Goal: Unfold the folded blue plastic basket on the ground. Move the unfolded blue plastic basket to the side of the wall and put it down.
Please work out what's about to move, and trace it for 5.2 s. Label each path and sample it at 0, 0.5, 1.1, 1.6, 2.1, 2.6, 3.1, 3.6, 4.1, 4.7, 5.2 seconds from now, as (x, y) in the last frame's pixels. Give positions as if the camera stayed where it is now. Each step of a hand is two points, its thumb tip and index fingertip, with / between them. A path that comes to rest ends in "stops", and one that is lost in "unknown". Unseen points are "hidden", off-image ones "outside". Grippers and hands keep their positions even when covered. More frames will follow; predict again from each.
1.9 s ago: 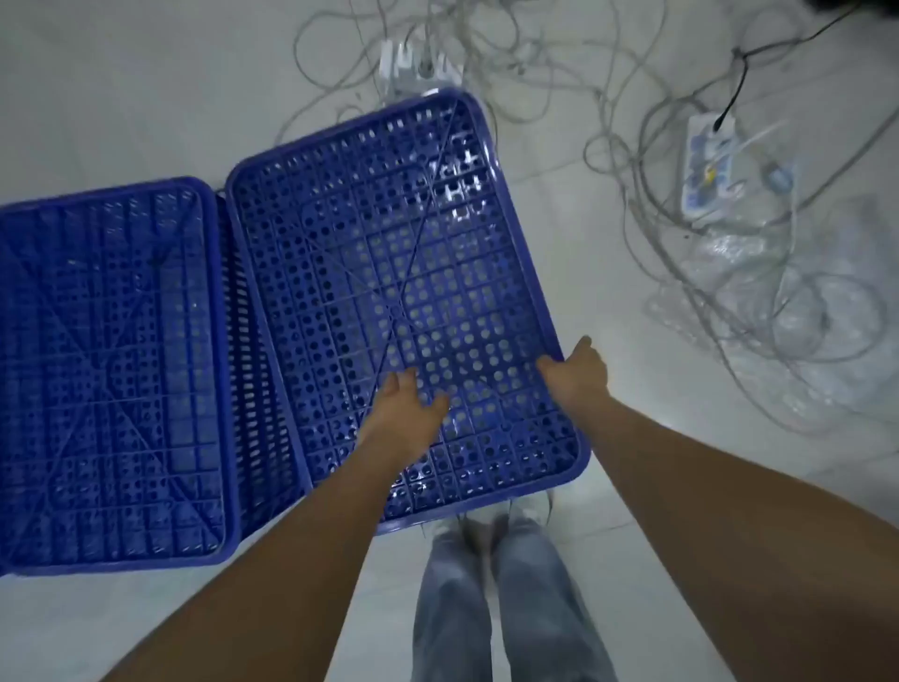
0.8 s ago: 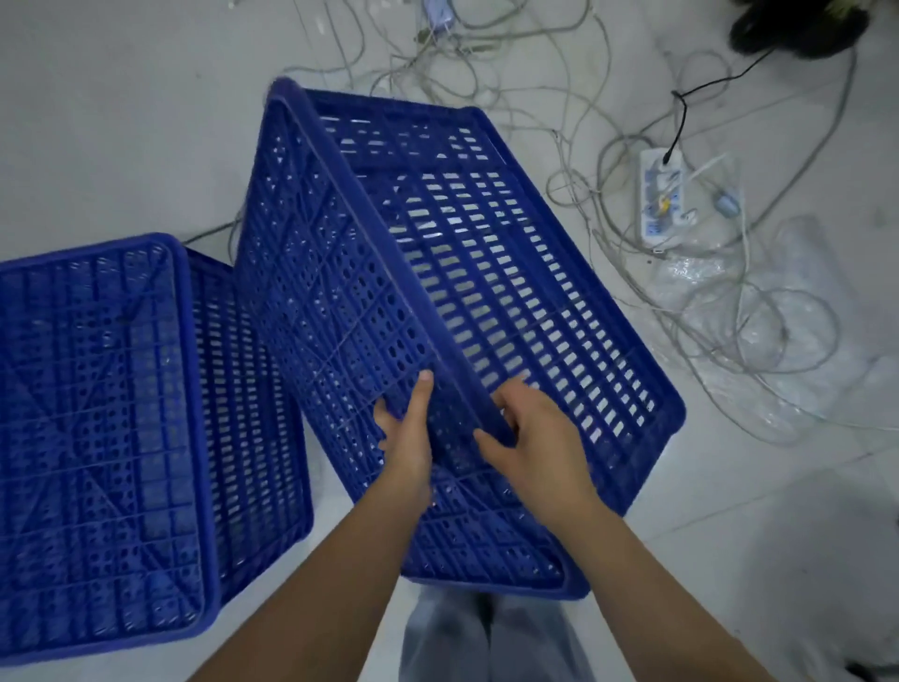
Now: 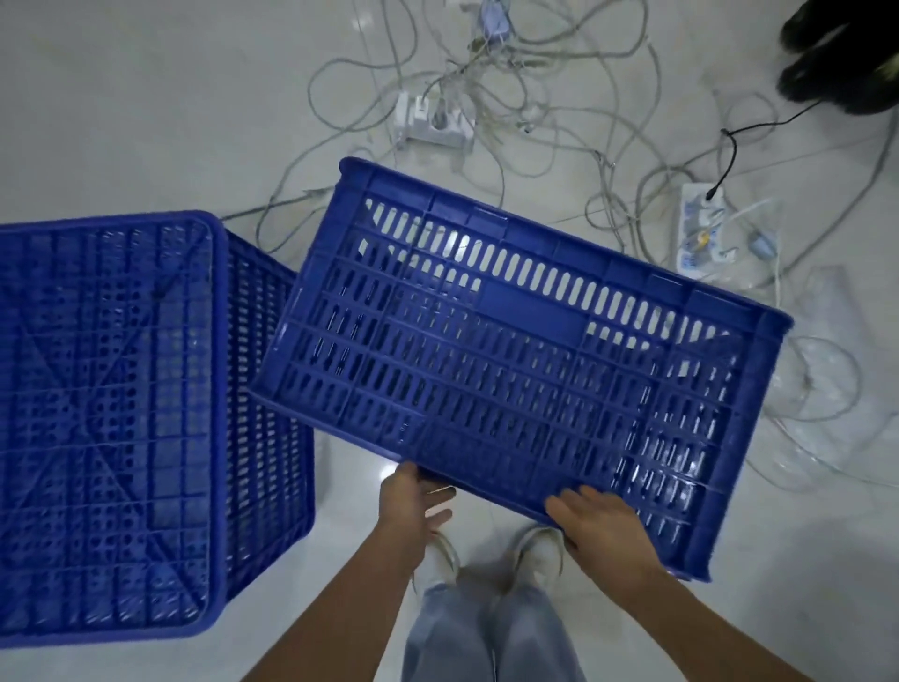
blue perforated plastic basket: (520, 366) (519, 365) (524, 370) (526, 376) (529, 412) (482, 420) (462, 391) (483, 378) (494, 395) (498, 409) (514, 454)
left hand: (419, 458)/(442, 464) (398, 445)/(401, 442) (417, 455)/(425, 461) (440, 470)/(463, 475) (432, 511)/(453, 513) (430, 572)/(440, 568) (378, 487)/(385, 486) (354, 520)/(368, 523) (335, 390)/(273, 384) (313, 398)/(287, 407) (147, 423)/(140, 420)
right hand: (589, 583)/(560, 528) (604, 591)/(572, 524) (568, 432)/(582, 435) (565, 278)/(588, 224) (546, 294)/(567, 268) (497, 417)/(509, 382) (450, 500)/(470, 472) (533, 581)/(509, 529) (613, 382)/(624, 370) (698, 355)/(711, 370) outside

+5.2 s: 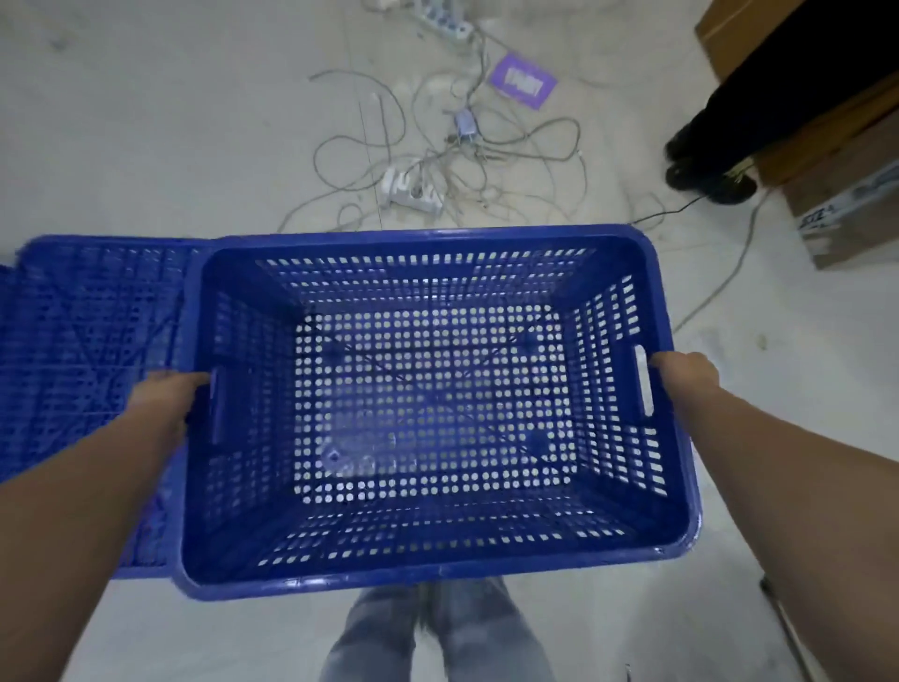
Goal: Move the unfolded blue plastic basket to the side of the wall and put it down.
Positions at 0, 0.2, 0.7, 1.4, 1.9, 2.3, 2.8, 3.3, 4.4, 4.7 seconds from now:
blue perforated plastic basket: (435, 405) (417, 395) hidden hidden hidden hidden hidden hidden outside outside
left hand: (209, 369)/(199, 370) (51, 333)/(34, 348) unknown
right hand: (653, 358)/(658, 368) (740, 314)/(743, 325) unknown

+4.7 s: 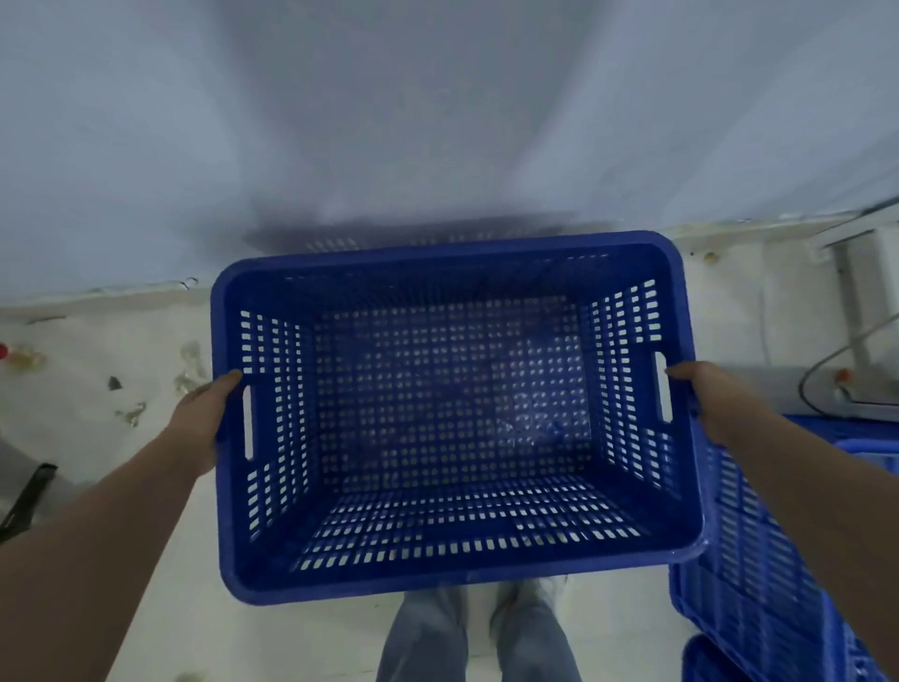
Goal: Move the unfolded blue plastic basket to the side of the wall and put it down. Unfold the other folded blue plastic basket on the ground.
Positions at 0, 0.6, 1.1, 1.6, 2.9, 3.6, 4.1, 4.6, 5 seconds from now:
blue perforated plastic basket: (457, 412) (459, 379) (477, 286) stops
blue perforated plastic basket: (714, 664) (714, 664) (714, 664) (714, 664) (714, 664) (714, 664) (714, 664) outside outside
left hand: (244, 370)/(246, 382) (258, 330)/(263, 344) (384, 285)/(356, 244) unknown
right hand: (668, 373)/(670, 378) (676, 320)/(659, 325) (645, 318)/(646, 280) unknown

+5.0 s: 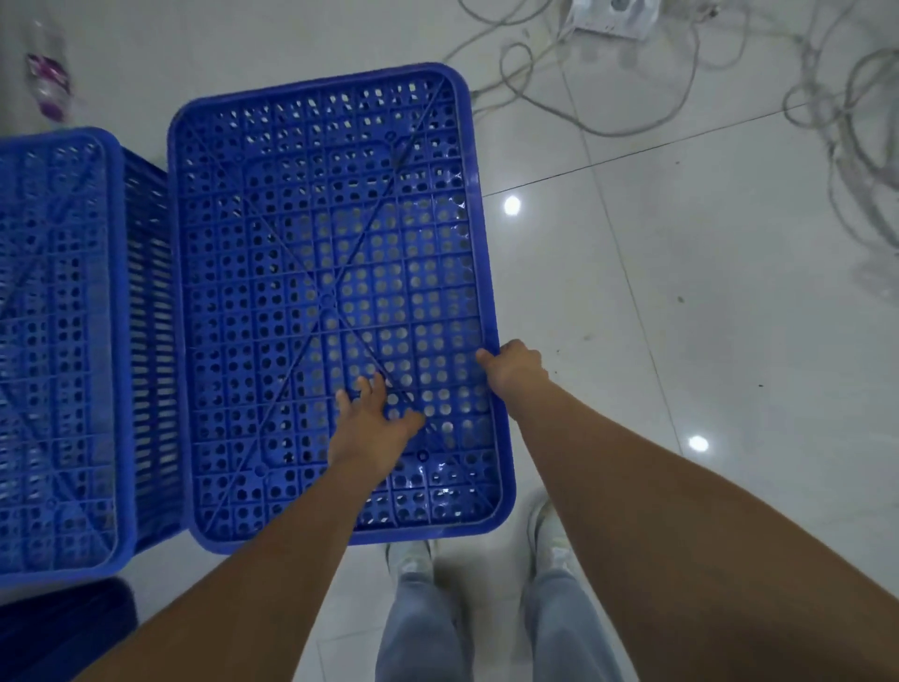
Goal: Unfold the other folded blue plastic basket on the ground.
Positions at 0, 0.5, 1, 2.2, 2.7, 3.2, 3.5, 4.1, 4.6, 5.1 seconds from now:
blue perforated plastic basket: (334, 305) (464, 300) (483, 305) (488, 308) (489, 298) (499, 283) (493, 289) (501, 305) (486, 307) (379, 331)
left hand: (420, 411)/(376, 368) (533, 421)/(516, 363) (393, 388)/(327, 362) (326, 323)/(375, 336) (340, 342)/(342, 330) (349, 287)/(329, 288) (373, 367)/(333, 338) (353, 354)/(329, 320) (327, 354)/(305, 318) (235, 379)/(206, 380)
right hand: (479, 346)/(501, 355) (628, 340)/(637, 353) (633, 326)/(645, 322) (353, 409)/(375, 408) (374, 470)/(390, 448) (427, 326)/(428, 321) (623, 232)/(649, 256) (634, 279)/(630, 329) (620, 287)/(624, 338) (407, 348)/(452, 389)

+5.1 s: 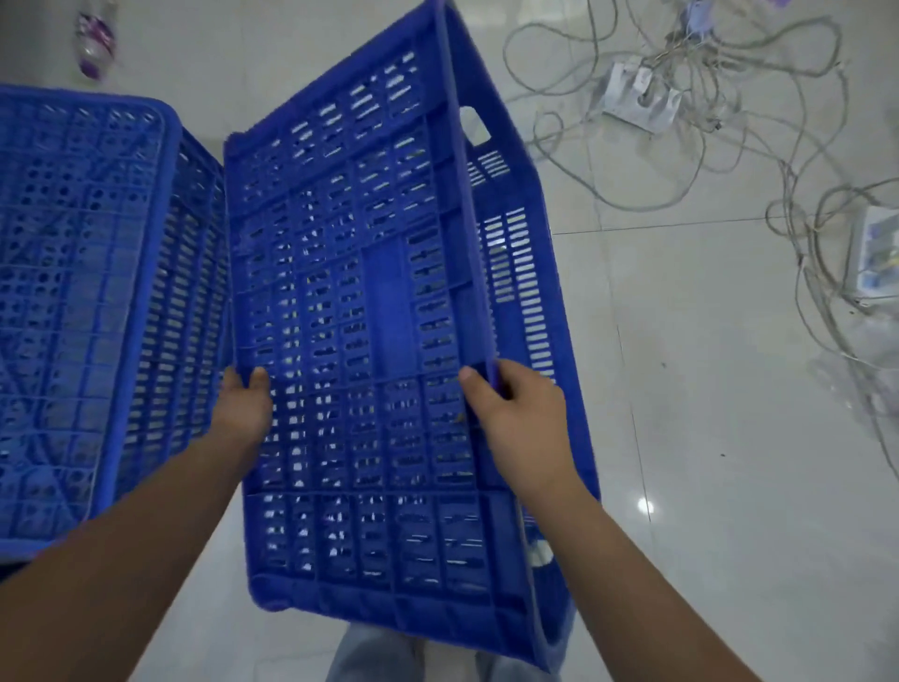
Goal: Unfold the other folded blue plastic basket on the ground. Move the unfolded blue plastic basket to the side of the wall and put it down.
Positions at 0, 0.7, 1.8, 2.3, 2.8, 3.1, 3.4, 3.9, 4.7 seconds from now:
blue perforated plastic basket: (407, 345) (412, 346) (480, 351) (482, 357) (494, 363) (492, 359) (481, 390) stops
left hand: (259, 367)/(224, 362) (288, 375)/(282, 387) (334, 368)/(307, 291) (353, 423)/(333, 394) (379, 469)/(370, 437) (413, 505)/(393, 476) (429, 550)/(412, 528) (398, 513)/(379, 515) (286, 369)/(255, 385)
right hand: (461, 364)/(502, 408) (336, 420)/(341, 395) (426, 523)/(439, 477) (457, 545)/(456, 496) (520, 554)/(505, 505) (572, 544)/(542, 501) (604, 539)/(563, 507) (588, 551)/(579, 515) (673, 377)/(695, 382)

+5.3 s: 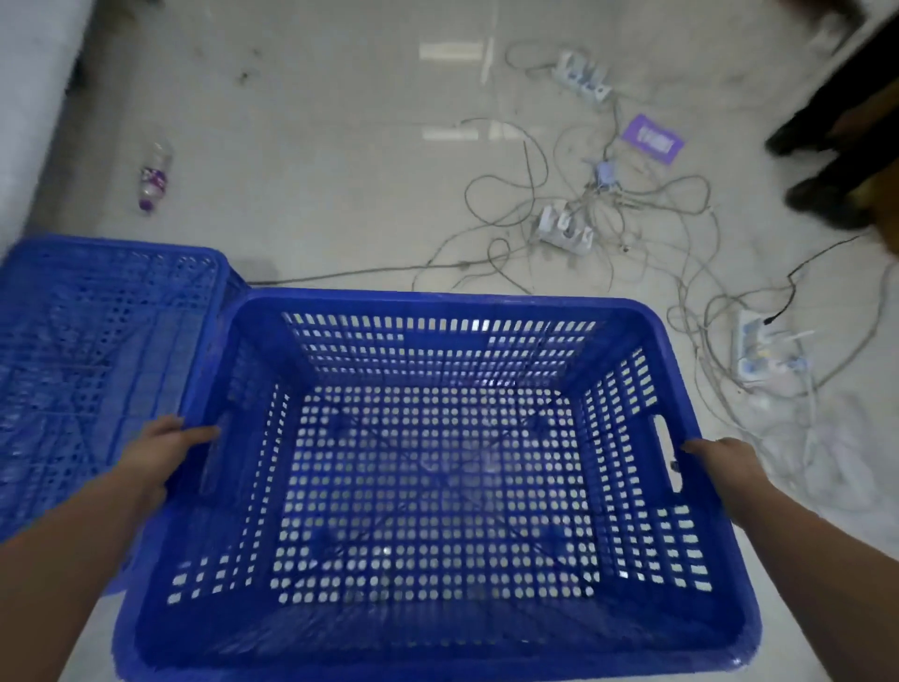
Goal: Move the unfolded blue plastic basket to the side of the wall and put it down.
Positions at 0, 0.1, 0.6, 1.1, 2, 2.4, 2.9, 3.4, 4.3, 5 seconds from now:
blue perforated plastic basket: (442, 485) (436, 471) hidden hidden hidden hidden hidden hidden outside outside
left hand: (219, 429)/(197, 427) (175, 387)/(155, 389) unknown
right hand: (680, 447)/(692, 464) (727, 433)/(739, 447) unknown

